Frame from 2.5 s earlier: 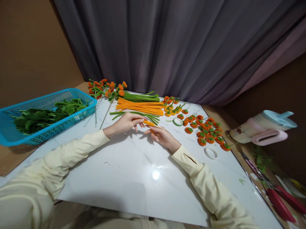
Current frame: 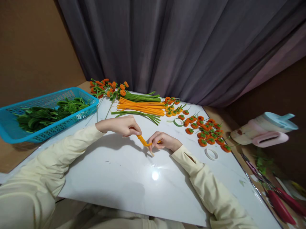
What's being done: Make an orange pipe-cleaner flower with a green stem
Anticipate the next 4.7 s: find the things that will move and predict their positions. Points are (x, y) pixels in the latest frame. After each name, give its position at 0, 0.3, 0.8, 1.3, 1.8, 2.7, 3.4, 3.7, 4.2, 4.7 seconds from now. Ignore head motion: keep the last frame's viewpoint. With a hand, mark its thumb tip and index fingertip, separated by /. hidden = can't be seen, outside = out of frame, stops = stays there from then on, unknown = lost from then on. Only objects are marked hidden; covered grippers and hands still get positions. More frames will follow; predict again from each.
orange pipe cleaner: (144, 142) (144, 144) (147, 127) (149, 124) (146, 126) (144, 134) (147, 121) stops
thin wooden stick: (149, 149) (149, 153) (153, 132) (155, 128) (152, 129) (151, 140) (156, 121) (156, 122) (158, 121) (155, 123)
left hand: (138, 134)/(133, 141) (142, 136)/(137, 144) (145, 121)/(138, 128) (145, 120)/(146, 123) (140, 123)/(139, 128) (141, 127)/(135, 131) (142, 119)/(138, 121) (145, 117)/(139, 125) (143, 120)/(146, 122) (139, 124)/(143, 124)
right hand: (150, 143)/(150, 145) (153, 148)/(148, 147) (150, 133)/(145, 138) (150, 129)/(143, 133) (147, 132)/(142, 138) (151, 138)/(153, 146) (154, 123)/(153, 130) (154, 123)/(154, 131) (155, 122)/(153, 130) (152, 124)/(151, 131)

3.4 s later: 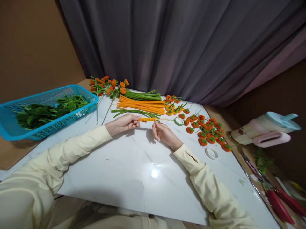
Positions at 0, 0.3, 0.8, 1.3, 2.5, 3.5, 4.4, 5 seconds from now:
orange pipe cleaner: (147, 120) (149, 119) (151, 119) (149, 121) (141, 128) (147, 133) (142, 118) (142, 120)
thin wooden stick: (156, 120) (157, 120) (158, 120) (156, 121) (145, 132) (151, 139) (147, 129) (147, 130)
left hand: (142, 117)/(139, 119) (145, 115)/(139, 123) (144, 118)/(147, 120) (139, 123)/(143, 122) (137, 123)/(135, 129) (141, 125)/(146, 127) (152, 126)/(145, 130) (152, 128)/(146, 131)
right hand: (155, 121)/(154, 129) (155, 121)/(154, 129) (155, 121)/(154, 129) (153, 122)/(152, 129) (147, 133)/(146, 135) (149, 135)/(147, 141) (148, 129)/(147, 133) (148, 128)/(145, 134)

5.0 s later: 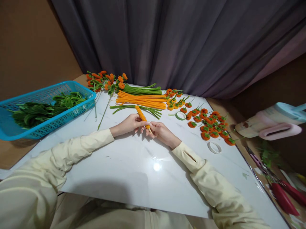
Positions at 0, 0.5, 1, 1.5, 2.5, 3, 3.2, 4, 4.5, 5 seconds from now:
orange pipe cleaner: (142, 115) (141, 117) (141, 117) (141, 117) (138, 116) (139, 116) (139, 116) (140, 121) stops
thin wooden stick: (147, 126) (147, 126) (148, 126) (148, 125) (146, 124) (146, 124) (146, 124) (148, 132) stops
left hand: (152, 123)/(147, 126) (153, 128)/(146, 126) (150, 129)/(148, 127) (149, 126)/(148, 127) (149, 125)/(147, 126) (148, 125)/(147, 126) (148, 125)/(147, 126) (149, 133)/(148, 131) stops
right hand: (148, 124)/(146, 130) (147, 128)/(149, 131) (148, 126)/(148, 128) (148, 126)/(148, 128) (147, 127)/(147, 128) (147, 128)/(148, 128) (148, 129)/(149, 129) (149, 135)/(150, 135) stops

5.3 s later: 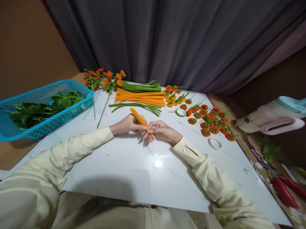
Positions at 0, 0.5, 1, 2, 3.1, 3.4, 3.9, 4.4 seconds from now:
orange pipe cleaner: (139, 118) (139, 117) (139, 117) (142, 114) (158, 105) (156, 108) (157, 112) (159, 113)
thin wooden stick: (148, 128) (148, 128) (148, 128) (147, 125) (158, 115) (156, 116) (156, 114) (158, 109)
left hand: (149, 129)/(147, 128) (149, 128)/(146, 128) (149, 129)/(147, 127) (140, 95)/(147, 102) (165, 86)/(167, 97) (164, 90)/(165, 99) (167, 99)/(165, 108) (168, 99)/(166, 108)
right hand: (148, 132)/(148, 133) (149, 132)/(148, 133) (146, 132)/(148, 133) (146, 127)/(140, 130) (155, 119)/(148, 120) (153, 120)/(148, 122) (154, 119)/(148, 122) (157, 116)/(155, 123)

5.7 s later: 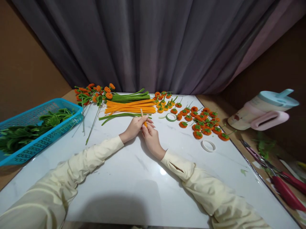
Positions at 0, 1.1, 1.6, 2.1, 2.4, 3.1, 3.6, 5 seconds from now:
orange pipe cleaner: (145, 124) (139, 116) stops
thin wooden stick: (142, 114) (131, 112) stops
left hand: (150, 115)/(153, 123) (138, 110)/(141, 118) (137, 110)/(142, 117) (138, 110)/(142, 117) (138, 110)/(142, 118) (138, 111)/(145, 117) (138, 111)/(144, 118) (136, 110)/(143, 115)
right hand: (143, 124)/(142, 130) (138, 118)/(134, 117) (138, 117)/(136, 117) (138, 117)/(136, 117) (138, 117)/(136, 117) (140, 118)/(137, 119) (139, 118)/(139, 123) (135, 116)/(140, 120)

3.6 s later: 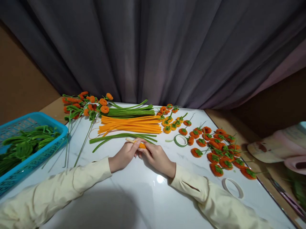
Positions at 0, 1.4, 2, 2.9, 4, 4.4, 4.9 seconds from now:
left hand: (141, 140)/(147, 145) (139, 138)/(147, 139) (137, 139)/(144, 136) (139, 141)/(145, 134) (141, 140)/(146, 136) (141, 142)/(147, 138) (142, 141)/(149, 142)
right hand: (142, 148)/(141, 153) (138, 152)/(143, 153) (141, 150)/(141, 149) (139, 151)/(144, 151) (139, 150)/(144, 150) (138, 152)/(140, 148) (138, 152)/(136, 138)

